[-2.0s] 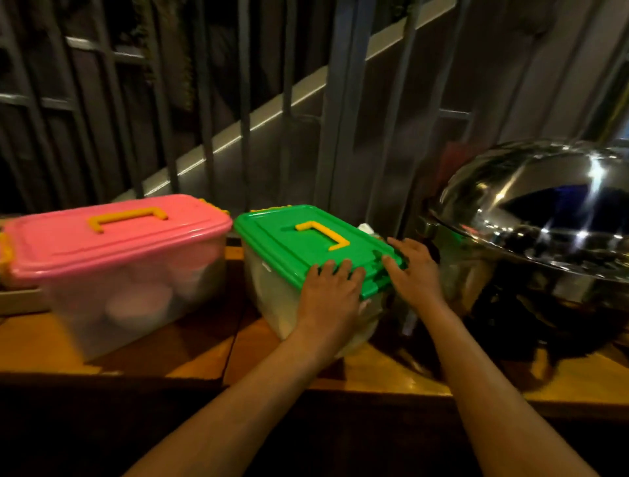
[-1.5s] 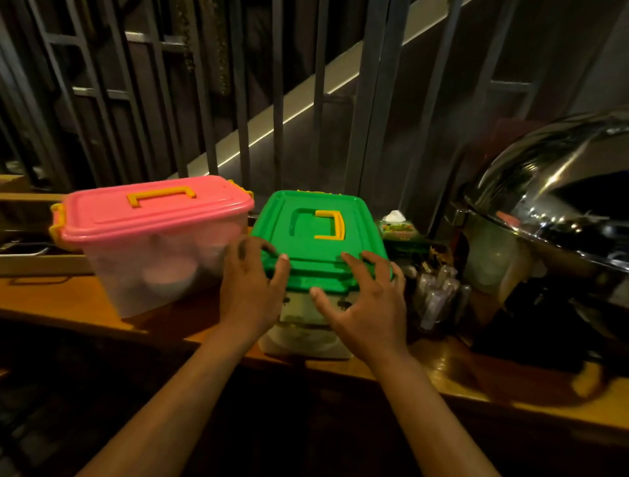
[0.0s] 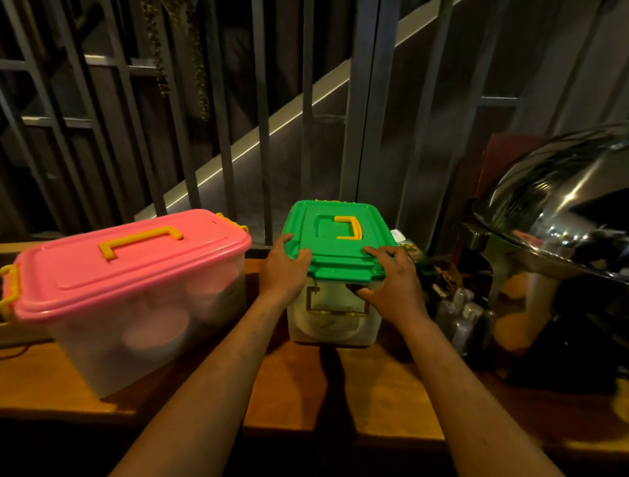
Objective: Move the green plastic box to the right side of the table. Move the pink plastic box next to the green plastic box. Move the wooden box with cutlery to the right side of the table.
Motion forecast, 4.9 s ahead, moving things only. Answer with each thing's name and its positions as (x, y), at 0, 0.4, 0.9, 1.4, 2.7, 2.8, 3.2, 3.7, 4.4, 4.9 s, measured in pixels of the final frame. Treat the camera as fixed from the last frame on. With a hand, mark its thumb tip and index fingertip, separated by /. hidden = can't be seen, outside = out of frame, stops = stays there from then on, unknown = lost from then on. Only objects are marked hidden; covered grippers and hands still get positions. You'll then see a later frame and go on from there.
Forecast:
clear plastic box with pink lid: (138, 293) (138, 293) (138, 293) (15, 306) (163, 286) (176, 282) (207, 267) (220, 258) stops
left hand: (307, 250)/(295, 235) (305, 243)/(295, 230) (258, 298)/(256, 276) outside/(5, 271) (156, 306)/(156, 252) (166, 300)/(163, 249) (188, 281)/(184, 237) (196, 268)/(193, 228) (102, 326)/(107, 295) outside
right hand: (356, 288)/(368, 248) (356, 281)/(368, 242) (323, 291)/(340, 250) (20, 304)/(41, 267) (168, 304)/(214, 276) (177, 297)/(224, 264) (202, 275)/(241, 243) (208, 262)/(244, 236) (196, 296)/(212, 263) outside

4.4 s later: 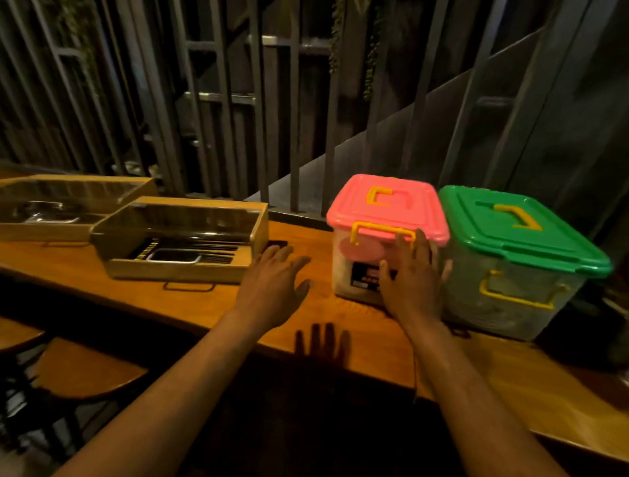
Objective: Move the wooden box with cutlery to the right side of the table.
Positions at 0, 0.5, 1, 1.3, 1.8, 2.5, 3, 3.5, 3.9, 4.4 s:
wooden cutlery box with dark chopsticks: (184, 241) (184, 241) (184, 241) (191, 238) (191, 240) (206, 250) (276, 255) (307, 254) stops
left hand: (312, 279)/(310, 253) (127, 287)/(126, 257) (124, 232)/(118, 215) (132, 224)/(125, 217) (98, 215)/(107, 208) (123, 224)/(135, 218) (193, 233)/(198, 226) (240, 231)/(238, 227) (245, 226)/(246, 224) (247, 227)/(246, 224)
right hand: (384, 267)/(399, 238) (190, 278)/(202, 254) (153, 245)/(165, 223) (178, 234)/(193, 225) (115, 229)/(152, 223) (128, 256)/(168, 232) (214, 266)/(245, 239) (266, 261)/(291, 233) (272, 254)/(297, 229) (273, 254)/(298, 229)

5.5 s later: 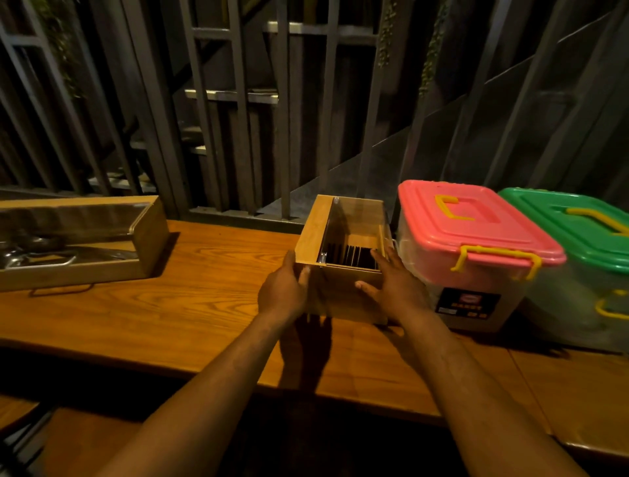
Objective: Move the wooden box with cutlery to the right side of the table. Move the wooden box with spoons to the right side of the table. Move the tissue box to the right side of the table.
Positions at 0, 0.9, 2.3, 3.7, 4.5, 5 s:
wooden cutlery box with metal spoons: (77, 243) (77, 243) (102, 252) (245, 268) (263, 260) (280, 262)
left hand: (306, 267)/(294, 249) outside outside (150, 254)/(151, 242) (182, 248)/(180, 238) (84, 265)/(90, 246)
right hand: (359, 281)/(374, 247) (70, 300)/(86, 266) outside (169, 294)/(201, 254) (205, 283)/(231, 246) (105, 268)/(126, 236)

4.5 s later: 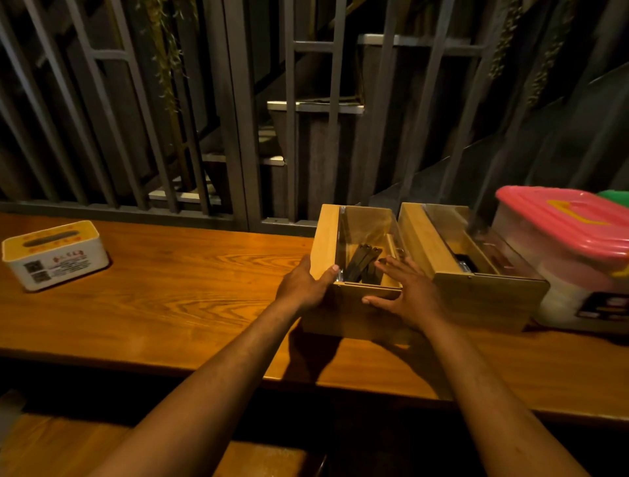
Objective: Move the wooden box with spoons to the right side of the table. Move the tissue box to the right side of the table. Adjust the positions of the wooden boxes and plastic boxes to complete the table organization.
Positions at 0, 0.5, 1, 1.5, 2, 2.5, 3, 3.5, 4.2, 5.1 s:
wooden cutlery box with metal spoons: (358, 270) (374, 272) (374, 272) (374, 272) (374, 272) (374, 272) (374, 272) (374, 272) (374, 272) (356, 268)
white tissue box with orange top: (55, 255) (55, 255) (55, 255) (79, 253) (202, 276) (261, 275) (269, 253) (283, 233) (280, 226) (285, 228)
left hand: (337, 263)/(318, 252) (246, 286)/(239, 265) (32, 268)/(23, 243) (54, 276)/(55, 246) (172, 295)/(179, 260) (221, 298)/(232, 261) (245, 280)/(253, 247) (266, 257)/(269, 227) (268, 247)/(270, 214) (329, 284)/(335, 256)
right hand: (365, 298)/(377, 259) (275, 288)/(284, 253) (78, 287)/(92, 257) (109, 278)/(123, 252) (194, 289)/(204, 262) (233, 300)/(245, 277) (269, 271)/(270, 255) (286, 260)/(286, 227) (286, 238)/(288, 209) (368, 294)/(371, 257)

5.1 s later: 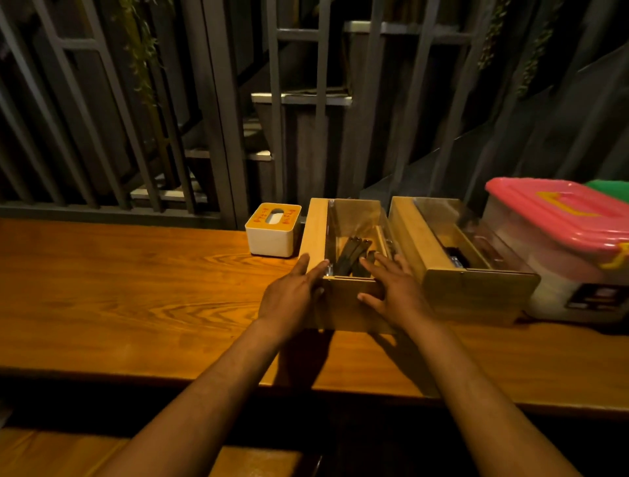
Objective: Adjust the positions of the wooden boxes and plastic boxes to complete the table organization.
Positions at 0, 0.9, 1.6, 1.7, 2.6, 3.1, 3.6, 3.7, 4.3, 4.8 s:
clear plastic box with green lid: (612, 191) (612, 191) (612, 191) (612, 191) (612, 191) (612, 191) (612, 191) (612, 191) (612, 191) outside
clear plastic box with pink lid: (562, 246) (562, 246) (562, 246) (562, 246) (562, 246) (573, 245) (563, 238) (564, 235) (585, 236) (585, 236)
wooden cutlery box with dark chopsticks: (460, 260) (460, 260) (447, 258) (448, 257) (454, 255) stops
wooden cutlery box with metal spoons: (349, 264) (347, 249) (339, 247) stops
left hand: (321, 284)/(327, 255) (320, 262)/(325, 236) (425, 277)/(420, 242) (459, 280)/(453, 246) (457, 270)/(463, 251) outside (625, 247)/(615, 213) (619, 244)/(610, 211) outside outside
right hand: (361, 293)/(364, 254) (357, 272)/(360, 237) (473, 290)/(481, 248) (493, 300)/(497, 262) (529, 288)/(502, 252) outside outside outside outside outside

